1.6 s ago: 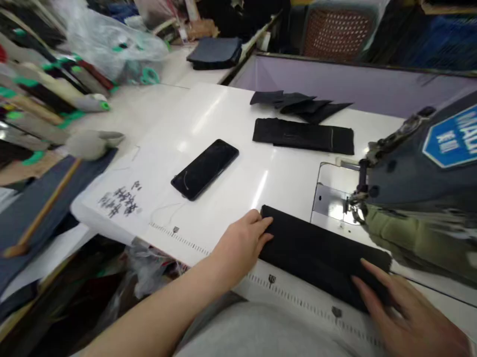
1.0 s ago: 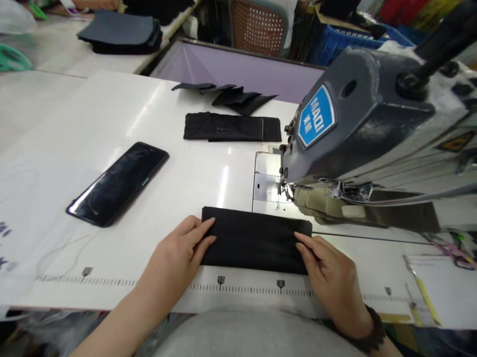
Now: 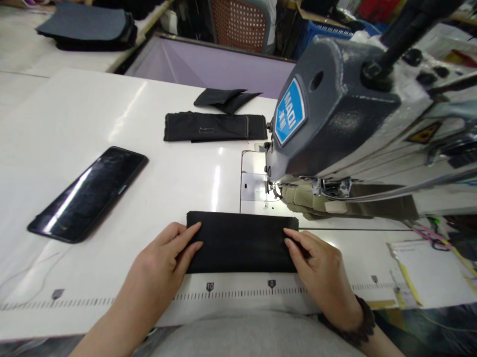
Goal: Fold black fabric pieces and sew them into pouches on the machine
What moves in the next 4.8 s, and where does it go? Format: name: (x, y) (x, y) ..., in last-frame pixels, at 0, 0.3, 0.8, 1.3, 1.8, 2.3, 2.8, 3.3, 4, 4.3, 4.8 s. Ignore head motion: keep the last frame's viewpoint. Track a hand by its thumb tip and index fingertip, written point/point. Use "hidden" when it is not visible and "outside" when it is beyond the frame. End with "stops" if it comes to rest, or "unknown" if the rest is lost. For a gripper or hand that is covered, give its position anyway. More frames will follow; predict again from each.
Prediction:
black fabric pouch piece: (242, 242) (243, 242) (245, 246) (242, 243) (243, 243) (245, 209) (255, 186) (256, 179) (256, 177) (256, 175) (255, 172)
left hand: (199, 240)/(203, 226) (199, 239)/(204, 225) (202, 243)/(222, 226) (247, 250)/(240, 221) (225, 252)/(209, 210) (241, 216)/(235, 188) (267, 216)/(264, 194) (267, 208)/(264, 187) (267, 207)/(264, 186) (265, 206)/(264, 190) (267, 217)/(264, 215)
right hand: (291, 240)/(283, 232) (290, 241)/(284, 231) (277, 251)/(264, 236) (250, 258)/(252, 228) (250, 259)/(246, 229) (274, 254)/(269, 239) (281, 234)/(272, 221) (278, 224)/(272, 209) (278, 223)/(272, 209) (277, 223)/(272, 208) (277, 231)/(272, 216)

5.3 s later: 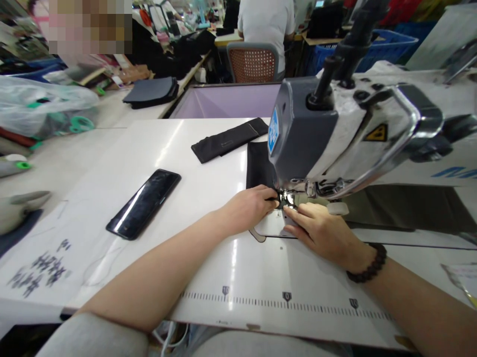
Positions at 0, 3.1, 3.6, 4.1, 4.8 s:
black fabric pouch piece: (263, 174) (237, 219) (237, 219) (236, 218) (239, 214)
left hand: (277, 209)/(277, 209) (283, 237)/(282, 218) (282, 237)/(280, 218) (283, 236)/(279, 220) (271, 241)/(275, 240)

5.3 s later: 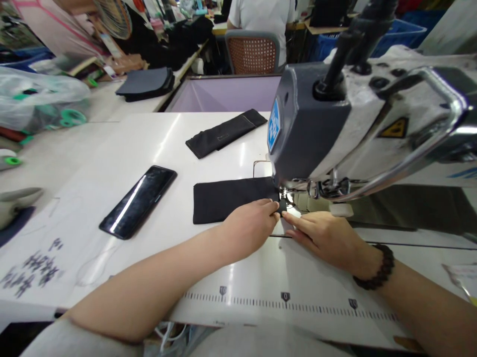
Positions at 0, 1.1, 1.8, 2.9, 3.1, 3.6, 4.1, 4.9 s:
black fabric pouch piece: (238, 199) (237, 185) (228, 195) (265, 193) (265, 191) (266, 189) (266, 188) (262, 177)
left hand: (271, 223)/(275, 219) (271, 207)/(278, 201) (213, 193)/(220, 149) (279, 217)/(278, 201) (277, 215)/(277, 199) (277, 213)/(278, 196) (277, 213)/(277, 201) (277, 219)/(278, 213)

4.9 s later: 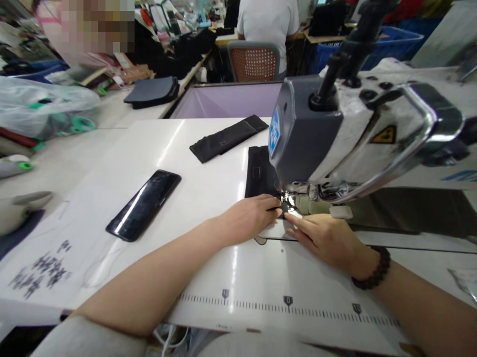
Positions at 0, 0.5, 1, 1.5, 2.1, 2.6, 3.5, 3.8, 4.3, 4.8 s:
black fabric pouch piece: (264, 180) (263, 176) (262, 172) (261, 170) (239, 207) (241, 222) (242, 197) (241, 189) (242, 185) (236, 163)
left hand: (279, 222)/(280, 216) (278, 216)/(279, 214) (277, 212)/(279, 207) (277, 208)/(279, 204) (282, 240)/(273, 228) (280, 254)/(282, 246) (275, 225)/(282, 216) (275, 213)/(279, 211) (274, 209)/(277, 207) (256, 194)/(258, 189)
right hand: (290, 229)/(286, 217) (291, 226)/(286, 214) (290, 225)/(285, 211) (290, 225)/(285, 211) (292, 228)/(287, 214) (294, 252)/(290, 241) (293, 227)/(287, 216) (291, 228)/(286, 214) (292, 229)/(287, 215) (300, 234)/(289, 217)

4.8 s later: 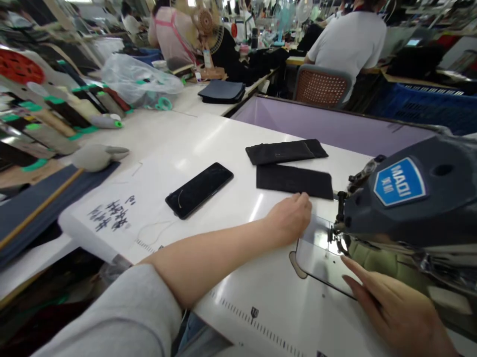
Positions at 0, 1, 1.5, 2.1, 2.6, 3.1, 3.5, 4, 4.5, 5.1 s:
black fabric pouch piece: (294, 181) (299, 173) stops
olive and black fabric piece: hidden outside outside (318, 317) (312, 297) (305, 294) (303, 292) (303, 292) (306, 296) (297, 285)
left hand: (305, 220)/(306, 215) (289, 327)/(310, 332) outside (255, 295)/(263, 292) (251, 281)/(256, 285) (252, 274)/(261, 268) (250, 274)/(261, 265) (250, 272)/(260, 262) (251, 272)/(260, 259) (253, 269)/(259, 258)
right hand: (350, 285)/(341, 261) outside/(476, 309) outside outside (362, 340)/(382, 298) (358, 328)/(350, 305) (353, 323)/(347, 301) (353, 325)/(346, 300) (349, 333)/(348, 300) (353, 312)/(345, 293)

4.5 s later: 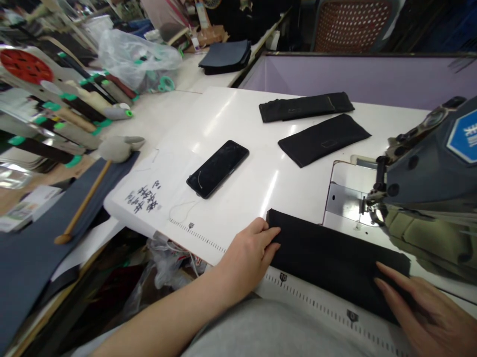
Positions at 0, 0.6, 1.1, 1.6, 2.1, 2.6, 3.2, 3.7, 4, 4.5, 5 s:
olive and black fabric piece: (334, 263) (325, 254) (323, 253) (323, 254) (327, 254) (320, 251) (322, 253) (344, 206) (353, 199) (349, 192) (350, 193)
left hand: (276, 243)/(284, 230) (278, 239)/(283, 230) (282, 240)/(285, 230) (285, 239)/(283, 229) (313, 249)/(318, 233) (331, 266)/(325, 231) (282, 245)/(288, 218) (339, 216)/(341, 188) (360, 229)/(354, 204) (361, 223)/(353, 198) (362, 223)/(354, 197)
right hand: (380, 294)/(378, 267) (387, 278)/(377, 261) (387, 276)/(378, 259) (390, 272)/(376, 259) (371, 271)/(349, 250) (332, 274)/(333, 241) (332, 274)/(333, 242) (368, 272)/(360, 252) (380, 263)/(365, 243) (375, 255)/(365, 234) (377, 255)/(365, 235)

